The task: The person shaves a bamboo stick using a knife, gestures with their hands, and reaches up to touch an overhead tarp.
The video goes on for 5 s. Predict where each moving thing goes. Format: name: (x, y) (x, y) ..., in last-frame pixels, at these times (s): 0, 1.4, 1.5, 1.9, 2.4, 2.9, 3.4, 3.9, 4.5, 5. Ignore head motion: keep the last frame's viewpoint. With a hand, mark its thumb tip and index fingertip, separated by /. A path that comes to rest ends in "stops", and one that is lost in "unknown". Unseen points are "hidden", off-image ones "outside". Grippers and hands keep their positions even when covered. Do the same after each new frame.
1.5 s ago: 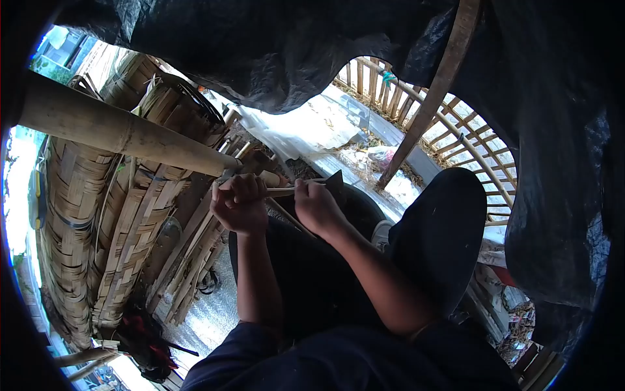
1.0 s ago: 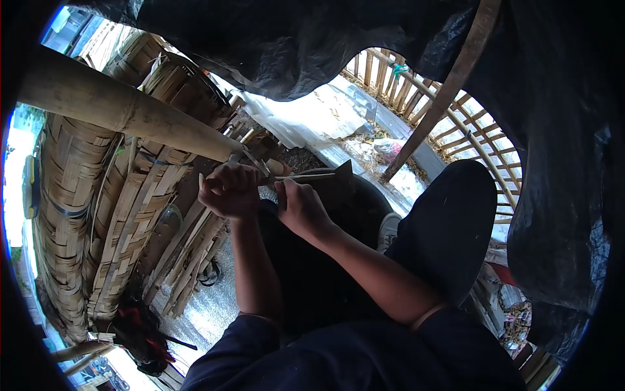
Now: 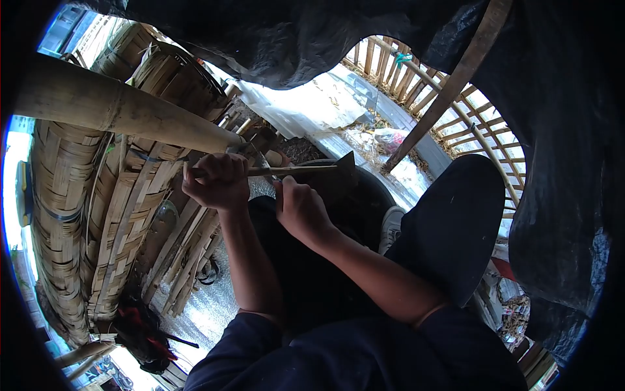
knife with blue handle: (264, 163) (287, 162) (282, 159) (280, 162) (312, 113) (316, 102) (311, 100) (313, 102) (328, 98) (321, 91)
tapered bamboo stick: (264, 171) (258, 172) (259, 171) (262, 170) (276, 177) (275, 180) (268, 189) (271, 192) (264, 191) (267, 188)
left hand: (181, 167)/(211, 179) (175, 166)/(210, 180) (172, 166)/(211, 179) (182, 160)/(215, 175) (215, 172)/(264, 183) (272, 153)/(239, 176) (262, 162)/(223, 184) (262, 166)/(220, 191) (248, 169)/(213, 190) (261, 161)/(228, 176)
right hand: (279, 184)/(288, 195) (295, 169)/(301, 182) (290, 172)/(298, 188) (288, 172)/(293, 186) (297, 144)/(295, 148) (296, 146)/(287, 146) (285, 160)/(276, 157) (282, 170)/(278, 164) (275, 167)/(279, 156) (286, 149)/(290, 142)

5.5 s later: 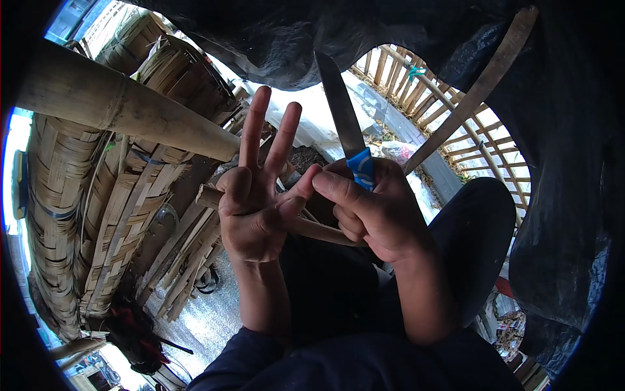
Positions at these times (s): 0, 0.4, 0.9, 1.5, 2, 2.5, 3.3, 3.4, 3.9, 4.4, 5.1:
knife with blue handle: (348, 124) (346, 122) (339, 128) (337, 131) (352, 132) (354, 122) (357, 126) (352, 129) (348, 129) (346, 126) (341, 129)
left hand: (298, 203)/(242, 213) (295, 190)/(246, 203) (291, 194)/(252, 201) (299, 197)/(255, 206) (295, 201)/(242, 201) (280, 213)/(223, 228) (289, 205)/(229, 188) (290, 204)/(231, 181) (292, 202)/(236, 200) (287, 200)/(238, 212) (279, 186)/(236, 190)
right hand: (328, 177)/(319, 188) (326, 182)/(322, 167) (323, 191)/(323, 167) (316, 206)/(326, 176) (328, 193)/(329, 176) (332, 182)/(320, 186) (323, 186)/(317, 179) (327, 192)/(323, 176) (317, 199)/(317, 174) (313, 190)/(314, 166) (312, 187)/(317, 171)

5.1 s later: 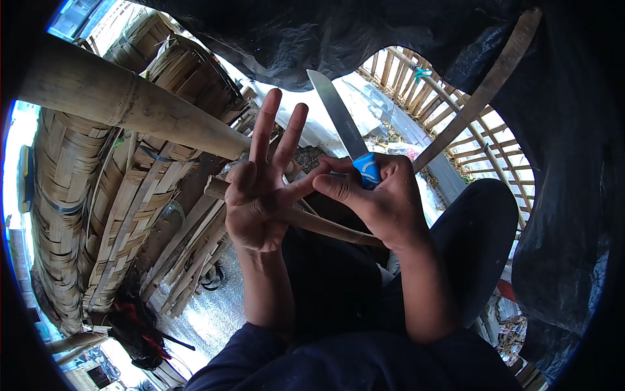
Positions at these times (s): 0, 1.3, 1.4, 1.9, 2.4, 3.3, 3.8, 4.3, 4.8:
left hand: (286, 182)/(246, 184) (279, 197)/(239, 209) (280, 199)/(238, 210) (285, 203)/(232, 208) (299, 199)/(239, 174) (297, 200)/(244, 193) (293, 202)/(246, 205) (296, 200)/(252, 208) (298, 197)/(252, 206)
right hand: (318, 184)/(323, 169) (328, 175)/(326, 173) (333, 171)/(329, 174) (326, 181)/(324, 173) (323, 190)/(323, 171) (319, 203)/(315, 179) (316, 199)/(321, 181) (314, 194)/(317, 170) (318, 197)/(322, 177)

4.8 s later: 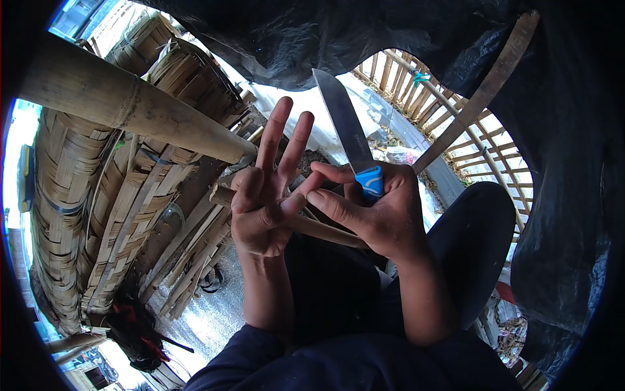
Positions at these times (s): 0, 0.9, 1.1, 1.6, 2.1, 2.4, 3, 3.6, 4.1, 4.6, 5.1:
knife with blue handle: (350, 135) (331, 146) (333, 141) (388, 114) (381, 126) (376, 123) (368, 128) (311, 167) (290, 172) (318, 184) (306, 178)
tapered bamboo stick: (305, 226) (301, 225) (300, 225) (296, 200) (303, 194) (306, 187) (300, 185) (297, 191) (296, 189) (285, 187) (278, 182)
left hand: (297, 200)/(252, 209) (292, 188)/(248, 203) (291, 191)/(249, 202) (262, 165)/(248, 176) (228, 209)/(261, 181) (240, 175)/(275, 179) (229, 167)/(270, 181) (228, 170)/(253, 192) (218, 169)/(244, 190) (207, 167)/(229, 185) (196, 164)/(221, 181)
right hand: (317, 200)/(321, 181) (318, 213)/(321, 183) (311, 215)/(317, 182) (359, 152)/(357, 154) (359, 161)/(358, 167) (358, 153)/(359, 167) (354, 157)/(350, 171) (328, 182)/(323, 205) (300, 195)/(304, 206) (326, 191)/(328, 200) (313, 189)/(313, 196)

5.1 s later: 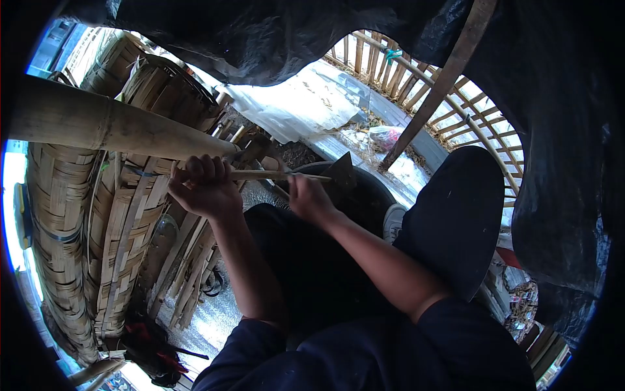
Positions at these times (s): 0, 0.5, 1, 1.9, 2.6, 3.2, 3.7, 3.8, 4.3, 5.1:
knife with blue handle: (284, 168) (279, 167) (276, 168) (271, 170) (287, 173) hidden hidden hidden (320, 145) (288, 137)
tapered bamboo stick: (252, 175) (248, 176) (245, 175) (240, 178) (240, 179) (238, 176) (238, 178) (239, 179) (267, 173) (272, 157)
left hand: (172, 170)/(198, 182) (166, 170)/(191, 181) (163, 172)/(188, 181) (162, 174)/(181, 184) (163, 173)/(182, 181) (162, 174)/(182, 181) (163, 172)/(185, 180) (164, 171)/(185, 180) (191, 169)/(232, 161) (231, 180)/(251, 176)
right hand: (292, 178)/(294, 185) (290, 179)/(292, 185) (320, 185)/(323, 192) (281, 185)/(282, 185) (301, 188)/(306, 188) (296, 185)/(300, 186) (328, 184)/(331, 191) (332, 188)/(336, 195) (305, 161)/(314, 165) (282, 167)/(302, 164)

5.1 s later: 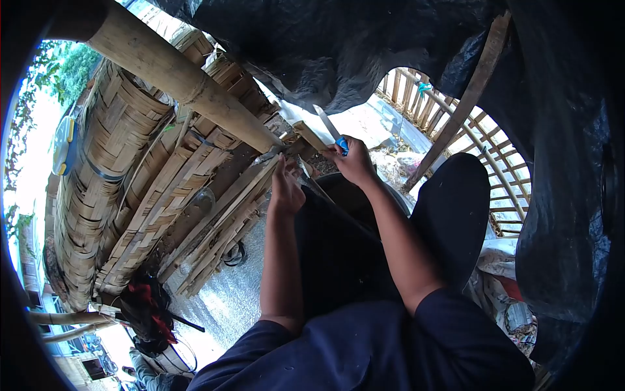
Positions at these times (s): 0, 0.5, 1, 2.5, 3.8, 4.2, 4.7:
knife with blue handle: (332, 131) (328, 136) (332, 134) (350, 124) (342, 128) (348, 124) (337, 131)
tapered bamboo stick: (317, 144) (317, 153) (321, 152) (340, 140) (336, 145) (339, 143) (331, 150)
left hand: (283, 155)/(296, 161) (275, 147)/(297, 147) (272, 151)/(287, 142) (302, 128)/(271, 111) (311, 138)/(286, 111) (314, 141)/(296, 110) (301, 145)/(314, 131)
right hand: (324, 152)/(338, 153) (321, 158)/(340, 160) (323, 157)/(342, 158) (338, 145)/(353, 150) (343, 153)/(353, 152) (345, 148)/(354, 148) (340, 157)/(347, 152)

